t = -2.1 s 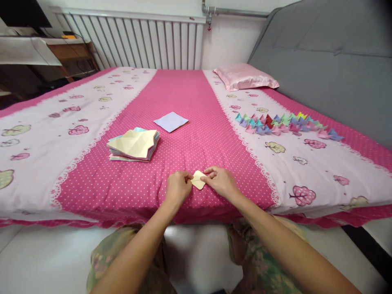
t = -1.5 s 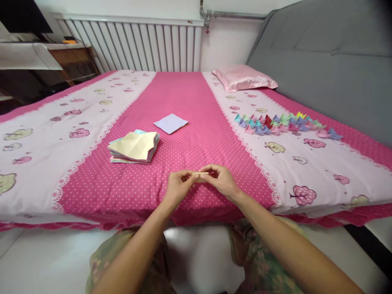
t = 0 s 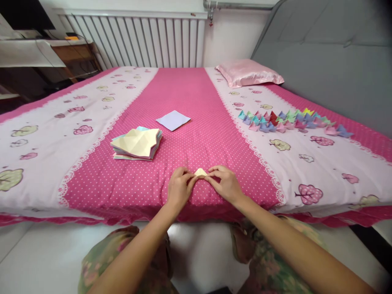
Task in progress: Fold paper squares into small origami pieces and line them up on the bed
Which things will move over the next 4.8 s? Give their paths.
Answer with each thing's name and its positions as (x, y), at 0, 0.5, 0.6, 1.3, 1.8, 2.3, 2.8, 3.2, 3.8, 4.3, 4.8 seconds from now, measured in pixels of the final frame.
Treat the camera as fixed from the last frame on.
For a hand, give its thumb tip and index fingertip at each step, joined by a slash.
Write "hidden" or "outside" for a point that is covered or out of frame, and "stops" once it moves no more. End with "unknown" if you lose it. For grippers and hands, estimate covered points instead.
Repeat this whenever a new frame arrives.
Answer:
left hand: (196, 177)/(197, 176) (192, 173)/(192, 176) (192, 173)/(191, 177) (193, 177)/(194, 179) (196, 176)/(195, 177) (189, 178)/(194, 175) (192, 179)/(197, 171) (198, 175)/(198, 168) (201, 171)/(204, 167) (204, 168)/(203, 159) (206, 173)/(208, 165)
right hand: (207, 177)/(205, 177) (206, 173)/(208, 177) (206, 173)/(208, 177) (208, 174)/(204, 175) (204, 176)/(205, 175) (210, 177)/(204, 173) (202, 176)/(205, 174) (203, 175)/(204, 173) (207, 171)/(203, 164) (211, 168)/(202, 161) (207, 170)/(202, 167)

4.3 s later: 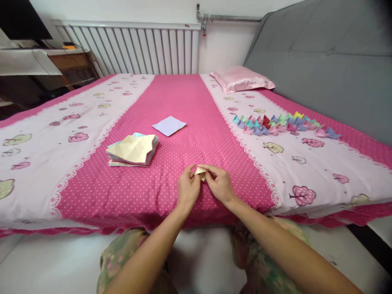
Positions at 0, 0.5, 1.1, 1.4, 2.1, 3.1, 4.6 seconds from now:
pale yellow origami paper: (200, 172) (199, 174) (199, 177) (199, 178) (195, 183) (197, 175) (199, 183)
left hand: (200, 173)/(199, 164) (201, 178)/(203, 170) (198, 175)/(200, 174) (197, 174)/(198, 174) (205, 182)/(199, 187) (196, 176)/(194, 175) (190, 183)/(192, 182)
right hand: (207, 173)/(198, 166) (203, 175)/(197, 172) (194, 182)/(197, 172) (194, 184)/(203, 185) (193, 192)/(199, 193) (196, 182)/(196, 175) (206, 178)/(202, 178)

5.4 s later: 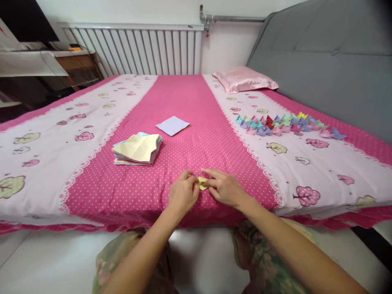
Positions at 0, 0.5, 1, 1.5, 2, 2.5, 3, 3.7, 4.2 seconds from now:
left hand: (196, 183)/(198, 184) (199, 187)/(201, 185) (198, 182)/(197, 180) (198, 187)/(198, 184) (202, 186)/(199, 187) (202, 183)/(200, 185) (199, 183)/(197, 186) (196, 184)/(196, 185) (194, 184)/(196, 175)
right hand: (209, 186)/(202, 186) (208, 182)/(205, 180) (203, 184)/(202, 185) (204, 184)/(202, 185) (207, 184)/(205, 184) (208, 183)/(208, 183) (207, 180)/(208, 183) (206, 182)/(207, 183) (211, 186)/(205, 178)

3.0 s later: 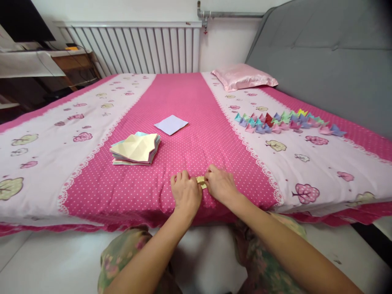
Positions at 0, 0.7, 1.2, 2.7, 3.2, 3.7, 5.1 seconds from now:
pale yellow origami paper: (202, 182) (201, 182) (201, 182) (321, 125) (312, 126) (311, 132) (311, 132)
left hand: (198, 182)/(196, 185) (195, 183)/(195, 184) (193, 183)/(195, 174) unknown
right hand: (206, 179)/(207, 182) (205, 181)/(206, 182) (210, 185)/(204, 177) (333, 127)/(327, 125) (322, 126)/(320, 124) (334, 122)/(335, 113) (163, 138)/(166, 131)

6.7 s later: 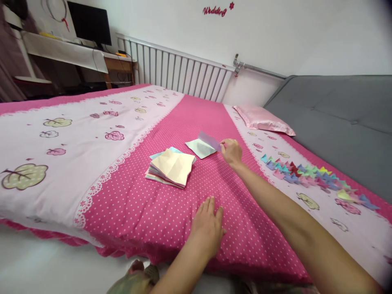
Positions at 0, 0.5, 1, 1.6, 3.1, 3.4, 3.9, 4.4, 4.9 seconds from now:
lavender paper square: (210, 141) (239, 198) (252, 202) (236, 198) (251, 209) (245, 206) (239, 208) stops
left hand: (226, 230)/(222, 207) (209, 197)/(206, 194) (244, 195)/(243, 182) (236, 199)/(234, 187) (242, 194)/(237, 185) (241, 208)/(242, 192) (242, 207)/(237, 192) (221, 202)/(217, 190) (226, 205)/(230, 201)
right hand: (222, 144)/(220, 144) (262, 221)/(253, 218) (252, 196)/(246, 178) (239, 198)/(237, 185) (271, 195)/(267, 183) (241, 203)/(236, 187) (243, 204)/(241, 189) (266, 204)/(261, 193) (269, 212)/(260, 205)

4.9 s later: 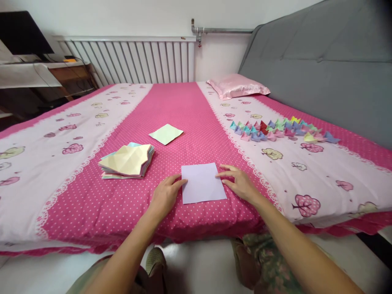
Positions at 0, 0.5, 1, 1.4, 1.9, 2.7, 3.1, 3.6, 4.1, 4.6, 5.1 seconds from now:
lavender paper square: (202, 182) (202, 177) (200, 170) (201, 171) (199, 172) (199, 171) (200, 170) (188, 187) (194, 193) (196, 178) (198, 178)
left hand: (179, 186)/(187, 181) (180, 186)/(189, 180) (187, 175)/(183, 180) (189, 175)/(189, 166) (200, 186)/(199, 173) (185, 184)/(174, 172) (181, 180)/(183, 184) (180, 181)/(185, 178) (185, 183)/(191, 180) (187, 190)/(197, 180) (196, 187)/(200, 181)
right hand: (224, 180)/(216, 176) (221, 177)/(215, 175) (217, 173)/(218, 177) (215, 172)/(215, 163) (199, 186)/(200, 170) (212, 179)/(211, 166) (217, 173)/(209, 167) (199, 200)/(188, 201) (199, 194)/(193, 191) (200, 187)/(197, 181) (198, 186)/(197, 180)

